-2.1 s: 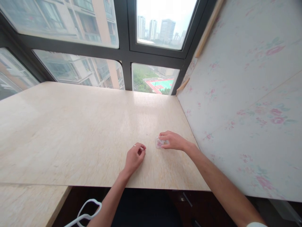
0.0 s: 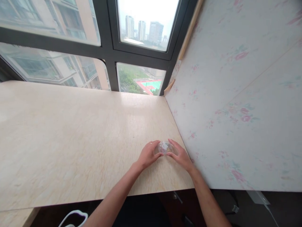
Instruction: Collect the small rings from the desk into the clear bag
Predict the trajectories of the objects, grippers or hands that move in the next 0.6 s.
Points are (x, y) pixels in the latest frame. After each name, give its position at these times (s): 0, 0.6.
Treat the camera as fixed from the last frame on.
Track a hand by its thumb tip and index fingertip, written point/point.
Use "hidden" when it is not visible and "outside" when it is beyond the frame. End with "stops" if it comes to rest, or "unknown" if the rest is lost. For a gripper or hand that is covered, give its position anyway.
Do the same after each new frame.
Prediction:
left hand: (162, 154)/(161, 142) (156, 156)/(158, 144)
right hand: (167, 152)/(168, 139) (161, 160)/(155, 154)

